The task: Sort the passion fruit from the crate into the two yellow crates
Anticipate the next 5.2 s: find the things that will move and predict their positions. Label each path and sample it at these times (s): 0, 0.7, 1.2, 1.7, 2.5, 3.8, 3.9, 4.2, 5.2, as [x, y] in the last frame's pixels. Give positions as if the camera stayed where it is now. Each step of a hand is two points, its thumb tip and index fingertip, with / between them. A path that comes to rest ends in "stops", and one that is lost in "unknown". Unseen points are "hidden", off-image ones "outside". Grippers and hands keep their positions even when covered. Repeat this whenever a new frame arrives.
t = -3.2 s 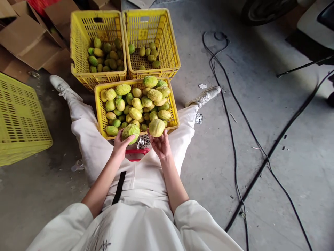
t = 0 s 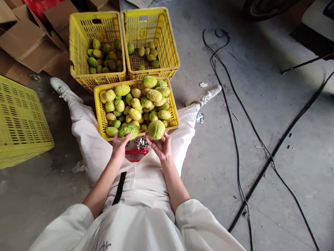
left hand: [132, 133]/[126, 132] [128, 133]/[125, 131] [121, 130]/[124, 131] [123, 130]/[127, 130] [127, 131]/[128, 130] [130, 132]/[127, 133] [130, 132]/[127, 133] [127, 132]/[125, 133] [122, 128]/[122, 128]

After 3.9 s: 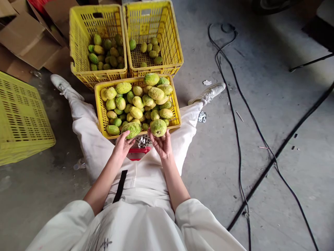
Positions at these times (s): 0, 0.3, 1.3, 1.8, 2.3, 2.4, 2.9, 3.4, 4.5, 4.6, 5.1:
bumpy green-yellow passion fruit: [131, 130] [128, 130] [127, 127] [133, 128] [134, 130] [134, 130] [130, 130] [130, 128] [127, 129] [127, 130] [114, 92]
pale yellow-green passion fruit: [158, 128] [158, 129] [161, 130] [154, 130] [151, 132] [151, 132] [157, 130] [158, 129] [149, 54] [147, 35] [143, 59]
left hand: [130, 131]/[127, 132] [128, 131]/[125, 131] [123, 126]/[122, 127] [128, 130]/[127, 129] [132, 131]/[130, 129] [132, 131]/[131, 128] [123, 130]/[128, 127] [124, 129]/[128, 127] [124, 131]/[123, 130] [124, 131]/[123, 130] [109, 89]/[110, 93]
right hand: [166, 126]/[158, 124] [163, 127]/[157, 123] [167, 126]/[157, 123] [160, 128]/[155, 124] [157, 130]/[155, 128] [158, 129]/[155, 128] [163, 127]/[155, 126] [163, 126]/[154, 125] [173, 61]/[157, 55] [179, 55]/[162, 46] [152, 130]/[148, 125]

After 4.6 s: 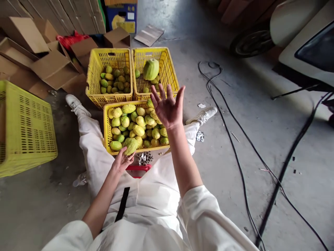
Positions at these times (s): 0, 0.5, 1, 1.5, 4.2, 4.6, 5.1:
bumpy green-yellow passion fruit: [130, 146] [122, 113] hidden hidden hidden hidden hidden
pale yellow-green passion fruit: [151, 70] [148, 85] stops
left hand: [128, 147]/[127, 146] [119, 111]/[119, 113] [129, 142]/[127, 140] [131, 157]/[130, 152] unknown
right hand: [177, 91]/[164, 85] [154, 148]/[151, 143] [151, 151]/[149, 150] [145, 154]/[144, 147] [146, 148]/[146, 145] [147, 148]/[149, 145] [151, 145]/[153, 142]

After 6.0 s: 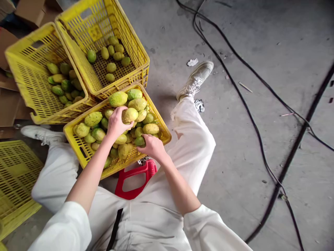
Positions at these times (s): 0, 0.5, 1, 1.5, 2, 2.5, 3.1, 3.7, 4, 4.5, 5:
large wrinkled yellow passion fruit: [130, 115] [105, 142] [96, 157] [87, 169] [79, 173] [82, 178] [92, 176] [88, 173] [90, 169] [90, 170] [82, 172]
smooth green passion fruit: [139, 142] [137, 143] [125, 149] [110, 178] [112, 178] [106, 181] [107, 179] [102, 187] [104, 185] [110, 174] [115, 166]
left hand: [133, 122]/[129, 110] [88, 143]/[102, 141] [65, 175]/[90, 163] [53, 200]/[74, 186] [49, 204]/[64, 190] [58, 217]/[64, 198] [87, 207]/[71, 189] [86, 213]/[67, 186] [88, 203]/[69, 187] [86, 200]/[57, 187] [76, 201]/[55, 194]
right hand: [138, 148]/[141, 139] [135, 146]/[134, 137] [122, 150]/[121, 141] [103, 195]/[113, 170] [104, 199]/[110, 166] [103, 199]/[108, 169] [104, 194]/[117, 170] [96, 205]/[105, 174] [98, 202]/[109, 175] [108, 188]/[117, 169] [114, 177]/[120, 163]

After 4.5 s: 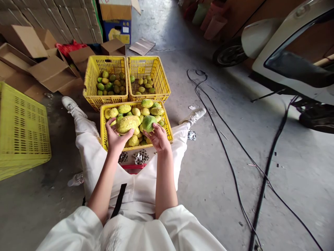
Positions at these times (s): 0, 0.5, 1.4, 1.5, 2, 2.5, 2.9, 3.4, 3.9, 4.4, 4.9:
large wrinkled yellow passion fruit: [128, 125] [124, 123] [129, 125] [129, 126] [134, 125] [132, 126] [131, 125] [131, 125] [133, 127] [135, 129] [132, 128]
smooth green passion fruit: [149, 123] [153, 121] [152, 125] [152, 126] [150, 127] [152, 125] [154, 124] [154, 123] [158, 119] [154, 120] [151, 124]
left hand: [134, 129]/[116, 119] [130, 125]/[113, 121] [123, 120]/[126, 123] [124, 121]/[126, 123] [131, 126]/[127, 127] [133, 127]/[128, 128] [126, 125]/[125, 125] [124, 126]/[125, 123] [126, 127]/[129, 126] [131, 129]/[131, 127] [128, 126]/[127, 127]
right hand: [153, 123]/[154, 124] [157, 120]/[155, 121] [155, 123]/[155, 120] [153, 124]/[152, 120] [154, 124]/[151, 121] [160, 118]/[152, 118] [163, 117]/[154, 118] [155, 124]/[153, 118] [160, 123]/[163, 114] [152, 126]/[159, 114] [151, 127]/[155, 119]

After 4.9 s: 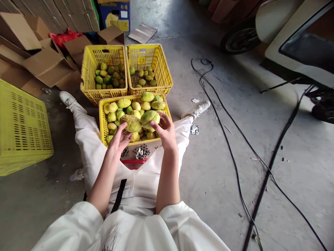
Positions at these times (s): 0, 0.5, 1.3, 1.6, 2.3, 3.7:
smooth green passion fruit: [150, 119] [156, 116] [160, 111] [160, 111] [156, 115] [149, 120]
left hand: [127, 122]/[125, 123] [124, 119]/[128, 118] [123, 118]/[128, 116] [124, 119]/[131, 117] [130, 122]/[128, 119] [125, 120]/[121, 116]
right hand: [150, 122]/[155, 114] [162, 115]/[164, 113] [169, 111]/[160, 110] [163, 116]/[163, 115] [157, 119]/[164, 114] [147, 123]/[155, 113]

